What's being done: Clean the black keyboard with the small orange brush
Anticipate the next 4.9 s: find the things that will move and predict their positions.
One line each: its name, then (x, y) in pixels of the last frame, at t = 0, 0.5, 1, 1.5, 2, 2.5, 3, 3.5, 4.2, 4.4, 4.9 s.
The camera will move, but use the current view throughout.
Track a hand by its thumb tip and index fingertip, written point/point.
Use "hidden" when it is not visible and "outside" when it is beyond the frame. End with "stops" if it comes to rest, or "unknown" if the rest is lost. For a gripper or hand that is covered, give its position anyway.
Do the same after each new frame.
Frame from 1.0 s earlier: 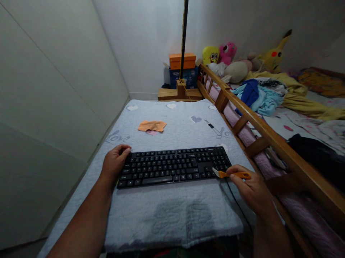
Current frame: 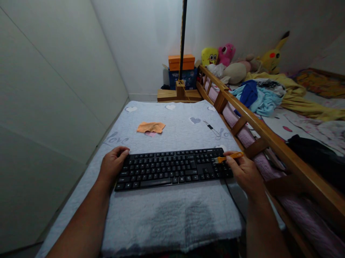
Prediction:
small orange brush: (229, 157) (233, 157) (230, 163) (238, 157) (237, 158) (241, 169) (238, 156) (244, 165) (244, 155) (242, 156) (248, 165)
right hand: (228, 157)/(223, 156) (231, 157)/(226, 157) (230, 161)/(225, 163) (237, 156)/(231, 156) (236, 157)/(230, 158) (241, 166)/(236, 170) (236, 155)/(231, 154) (243, 163)/(238, 165) (243, 154)/(238, 154) (240, 154)/(236, 154) (247, 162)/(242, 165)

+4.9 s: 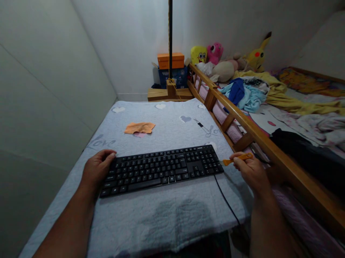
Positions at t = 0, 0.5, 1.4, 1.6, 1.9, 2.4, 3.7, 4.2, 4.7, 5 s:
small orange brush: (236, 160) (243, 168) (231, 172) (234, 172) (245, 171) (203, 148) (200, 147) (206, 148) (207, 147) (202, 147)
left hand: (116, 155)/(116, 155) (116, 155)/(116, 155) (116, 156)/(116, 155) (116, 155)/(116, 155) (117, 155)/(116, 155) (116, 155)/(116, 155) (114, 154)/(114, 154) (114, 153)/(113, 148) stops
right hand: (234, 158)/(230, 160) (239, 164)/(237, 166) (227, 169)/(227, 174) (231, 170)/(230, 173) (240, 168)/(240, 169) (201, 146)/(201, 149) (199, 144)/(198, 149) (204, 145)/(204, 150) (206, 145)/(205, 149) (201, 146)/(199, 147)

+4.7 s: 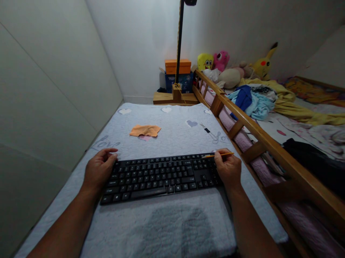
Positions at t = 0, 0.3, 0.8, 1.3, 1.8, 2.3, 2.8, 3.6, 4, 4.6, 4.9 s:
small orange brush: (217, 155) (212, 154) (211, 156) (214, 158) (214, 162) (213, 156) (214, 158) (215, 157) (218, 160) (219, 156) (219, 156)
right hand: (216, 152)/(215, 157) (211, 153)/(207, 154) (210, 153)/(206, 158) (214, 154)/(209, 160) (214, 155)/(211, 163) (214, 152)/(209, 158) (215, 153)/(211, 160) (214, 153)/(210, 159) (218, 154)/(215, 162) (219, 151)/(215, 157) (220, 151)/(216, 158)

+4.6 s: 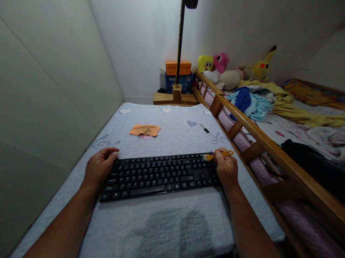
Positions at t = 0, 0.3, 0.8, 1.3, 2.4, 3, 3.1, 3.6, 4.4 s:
small orange brush: (218, 156) (218, 156) (222, 159) (207, 156) (205, 164) (204, 157) (204, 159) (208, 164) (209, 164)
right hand: (218, 151)/(214, 157) (219, 151)/(214, 158) (223, 152)/(219, 160) (206, 154)/(202, 157) (205, 158)/(202, 166) (202, 155)/(199, 159) (204, 156)/(200, 161) (208, 157)/(205, 165) (208, 157)/(206, 165)

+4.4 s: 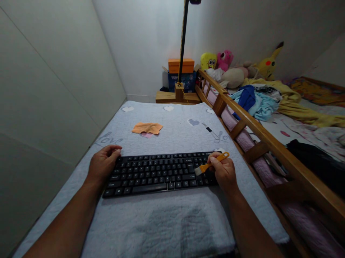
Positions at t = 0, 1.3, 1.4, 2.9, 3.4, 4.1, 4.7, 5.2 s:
small orange brush: (211, 163) (210, 166) (210, 167) (210, 170) (200, 166) (208, 164) (193, 169) (205, 167)
right hand: (210, 156)/(208, 164) (208, 160)/(207, 167) (207, 161)/(207, 169) (206, 164)/(207, 171) (198, 166)/(196, 168) (207, 162)/(205, 166) (192, 169)/(190, 172) (202, 166)/(203, 170)

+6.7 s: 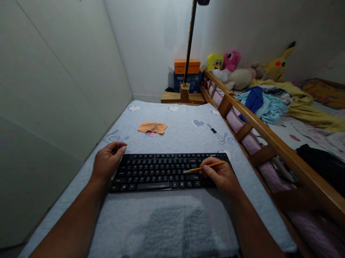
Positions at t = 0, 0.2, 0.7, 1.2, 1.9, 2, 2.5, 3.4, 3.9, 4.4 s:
small orange brush: (204, 167) (207, 168) (212, 162) (200, 168) (191, 164) (167, 160) (172, 162) (167, 164) (149, 163) (126, 161)
left hand: (127, 147)/(126, 147) (127, 147)/(126, 147) (128, 147)/(128, 147) (180, 177)/(185, 173) (182, 172)/(186, 174) (172, 165)/(173, 166) (175, 160)/(174, 162) (169, 165)/(170, 168) (154, 164)/(152, 166) (133, 159)/(128, 159)
right hand: (202, 166)/(201, 170) (203, 166)/(204, 170) (210, 160)/(209, 164) (201, 169)/(199, 168) (204, 174)/(200, 163) (215, 161)/(213, 155) (238, 150)/(237, 148) (232, 153)/(233, 151) stops

